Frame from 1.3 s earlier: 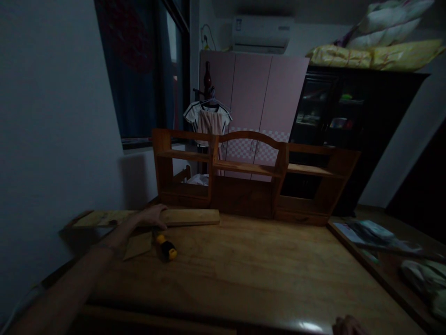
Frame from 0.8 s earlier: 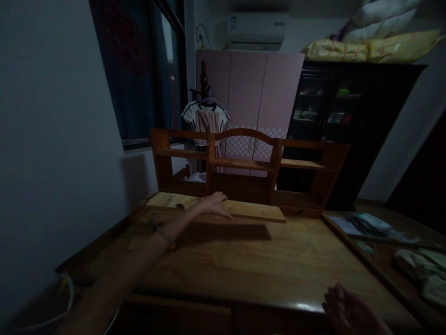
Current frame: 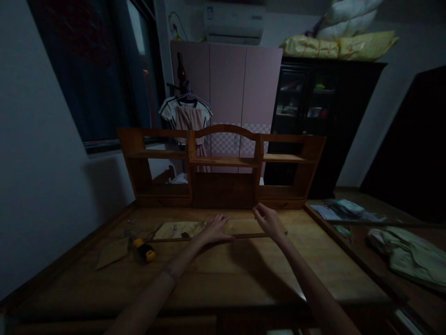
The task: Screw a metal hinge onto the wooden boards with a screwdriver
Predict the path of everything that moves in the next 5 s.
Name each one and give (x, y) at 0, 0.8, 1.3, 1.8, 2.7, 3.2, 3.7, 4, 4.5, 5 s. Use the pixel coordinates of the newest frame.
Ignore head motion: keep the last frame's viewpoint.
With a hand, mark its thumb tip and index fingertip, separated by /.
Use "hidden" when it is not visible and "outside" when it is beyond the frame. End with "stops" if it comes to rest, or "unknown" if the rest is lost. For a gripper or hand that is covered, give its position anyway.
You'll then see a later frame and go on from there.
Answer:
small square wooden board: (113, 252) (113, 252) (113, 252) (113, 252) (113, 252) (113, 252) (113, 252) (111, 251) (214, 249) (230, 247)
left hand: (234, 241)/(230, 221) (227, 241)/(226, 220) (227, 239)/(226, 221) (226, 239)/(226, 220) (227, 237)/(226, 221) (223, 228)/(222, 216) unknown
right hand: (253, 210)/(255, 216) (234, 238)/(235, 218) (233, 238)/(234, 219) (233, 237)/(234, 220) (234, 236)/(234, 220) (234, 236)/(234, 220) (235, 233)/(235, 215) (236, 229)/(236, 214) (240, 222)/(239, 213) (241, 220)/(240, 215)

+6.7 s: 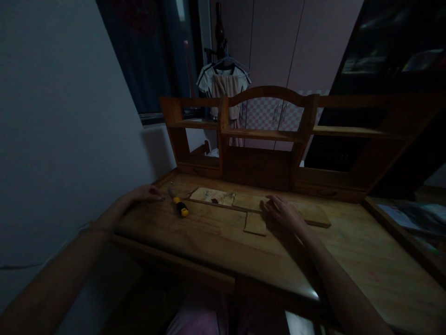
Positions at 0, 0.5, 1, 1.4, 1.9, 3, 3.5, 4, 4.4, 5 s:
metal hinge: hidden (164, 186) (262, 197) (263, 195) (262, 198) (263, 198) (263, 199) (260, 195) (258, 194) (260, 197)
right hand: (267, 205)/(265, 200) (268, 205)/(265, 200) (265, 203)/(264, 200) (266, 203)/(264, 205) (265, 203)/(265, 205) (266, 198)/(265, 199) (265, 199)/(264, 200) (262, 201)/(266, 199) (263, 200)/(266, 198) (258, 205)/(263, 202)

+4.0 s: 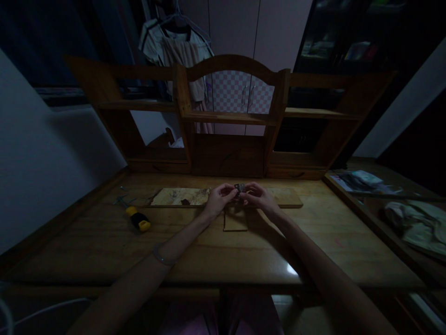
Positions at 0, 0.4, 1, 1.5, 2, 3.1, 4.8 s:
metal hinge: (238, 191) (235, 189) (238, 192) (240, 192) (241, 193) (237, 191) (238, 204)
left hand: (240, 190)/(235, 191) (238, 190)/(232, 191) (239, 193)/(236, 193) (239, 192)/(238, 189) (240, 193)/(237, 191) (238, 192)/(235, 189) (228, 186)/(229, 186)
right hand: (241, 196)/(244, 191) (242, 194)/(244, 190) (237, 200)/(241, 195) (240, 195)/(241, 193) (242, 196)/(239, 199) (237, 200)/(239, 196) (241, 199)/(243, 199)

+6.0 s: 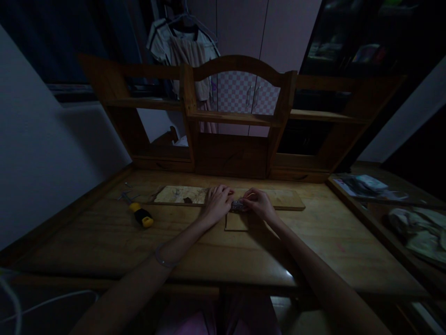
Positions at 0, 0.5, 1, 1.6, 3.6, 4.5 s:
small metal screw: (126, 183) (126, 183) (126, 183) (126, 183) hidden (233, 199)
left hand: (232, 196)/(234, 193) (232, 197)/(235, 194) (227, 192)/(232, 192) (227, 192)/(231, 192) (142, 172)/(136, 177) (235, 197)/(234, 197)
right hand: (240, 199)/(245, 199) (240, 202)/(239, 202) stops

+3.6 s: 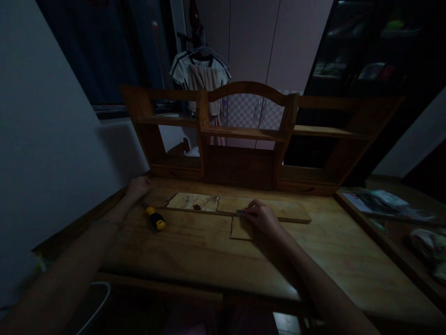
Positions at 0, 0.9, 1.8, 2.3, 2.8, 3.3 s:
left hand: (158, 179)/(153, 184) (241, 206)/(240, 206) (240, 208)/(241, 208) stops

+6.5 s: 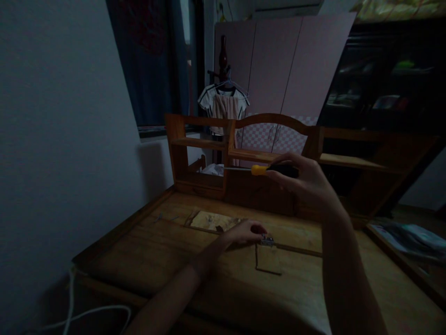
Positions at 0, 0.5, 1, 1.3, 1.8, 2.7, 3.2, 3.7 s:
yellow and black screwdriver: (268, 170) (295, 193) (283, 204) (281, 204) (279, 203) (277, 203) stops
right hand: (270, 171)/(271, 166) (288, 195)/(296, 186) (278, 205)/(283, 193) (277, 203)/(281, 192) (275, 202)/(279, 193) (271, 200)/(279, 193) (267, 191)/(278, 186) (268, 194)/(272, 187)

